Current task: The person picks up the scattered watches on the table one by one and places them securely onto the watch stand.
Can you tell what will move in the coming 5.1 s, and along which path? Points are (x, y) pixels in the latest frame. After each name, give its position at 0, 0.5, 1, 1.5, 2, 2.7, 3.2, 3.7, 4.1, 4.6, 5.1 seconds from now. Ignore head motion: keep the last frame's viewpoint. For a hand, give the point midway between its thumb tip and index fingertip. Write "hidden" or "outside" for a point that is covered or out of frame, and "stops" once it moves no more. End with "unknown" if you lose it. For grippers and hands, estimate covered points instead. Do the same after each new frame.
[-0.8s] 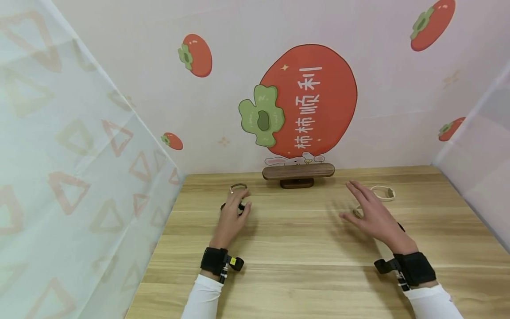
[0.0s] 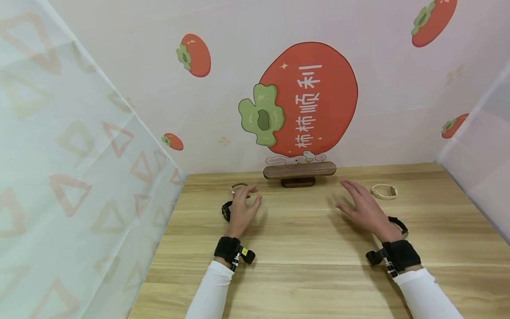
wooden watch stand: (300, 172) (300, 172) (300, 172) (300, 172) (299, 172) (299, 172) (299, 174) (299, 176) (300, 179) (300, 183) (301, 188)
left hand: (256, 192) (258, 190) (258, 184) (261, 179) (263, 174) (264, 172) (266, 174) (266, 177) (266, 179) (266, 184) (266, 188)
right hand: (337, 193) (334, 187) (333, 181) (334, 175) (330, 172) (331, 169) (330, 171) (331, 174) (332, 177) (332, 182) (334, 187)

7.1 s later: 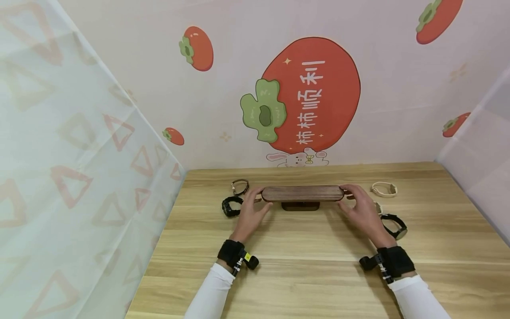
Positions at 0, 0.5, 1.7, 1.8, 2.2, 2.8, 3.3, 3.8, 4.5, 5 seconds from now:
black round-faced watch: (394, 226) (394, 226) (393, 225) (393, 225) (392, 225) (387, 226) (373, 225) (352, 221) (329, 218) (319, 218)
left hand: (265, 195) (265, 197) (256, 199) (256, 200) (257, 204) (261, 209) (268, 209) (280, 210) (302, 214) (310, 217)
right hand: (338, 196) (347, 200) (389, 228) (393, 231) (393, 235) (383, 234) (368, 231) (344, 225) (321, 220) (311, 219)

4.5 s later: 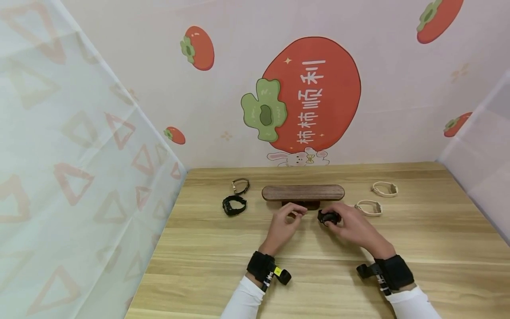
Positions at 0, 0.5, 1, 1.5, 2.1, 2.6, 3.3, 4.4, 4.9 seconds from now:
black round-faced watch: (329, 217) (319, 217) (316, 216) (316, 216) (311, 214) (310, 210) (310, 209) (308, 212) (309, 213)
right hand: (321, 219) (311, 218) (309, 218) (311, 217) (312, 213) (314, 211) (309, 212) (306, 214) (307, 216)

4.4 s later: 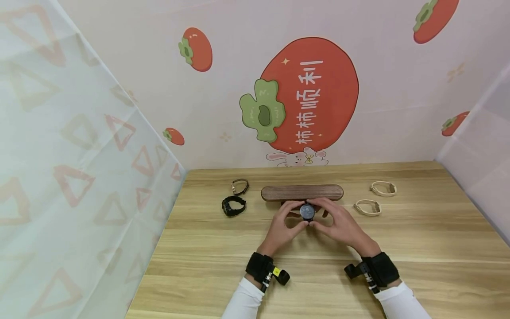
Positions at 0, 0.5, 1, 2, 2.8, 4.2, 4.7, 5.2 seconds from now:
black round-faced watch: (307, 212) (308, 213) (309, 214) (315, 210) (334, 205) (345, 192) (340, 190) (338, 190)
left hand: (303, 214) (304, 215) (296, 209) (266, 192) stops
right hand: (305, 214) (306, 216) (307, 216) (313, 212) (333, 206) (345, 193) (339, 192) (337, 191)

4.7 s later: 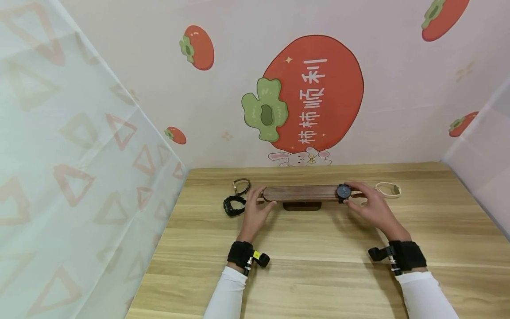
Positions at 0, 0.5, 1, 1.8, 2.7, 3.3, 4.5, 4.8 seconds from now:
black round-faced watch: (343, 191) (341, 191) (338, 192) (331, 192) (328, 192) (326, 192) (318, 192) (317, 192)
right hand: (342, 193) (340, 192) (336, 193) (329, 193) (326, 193) (323, 193) (316, 193) (315, 193)

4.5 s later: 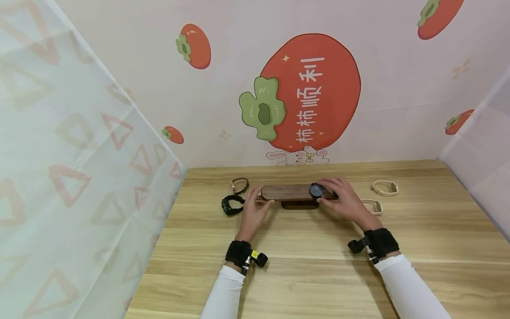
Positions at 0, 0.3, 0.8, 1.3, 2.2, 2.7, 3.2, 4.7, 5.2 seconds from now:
black round-faced watch: (316, 191) (315, 191) (313, 190) (311, 190) (307, 191) stops
left hand: (267, 193) (266, 193) (266, 193) (266, 193) (266, 192) (267, 193) (266, 193) (268, 211) (273, 214)
right hand: (314, 192) (313, 192) (311, 192) (309, 192) (306, 192) (304, 193) (304, 192) (341, 199) (353, 201)

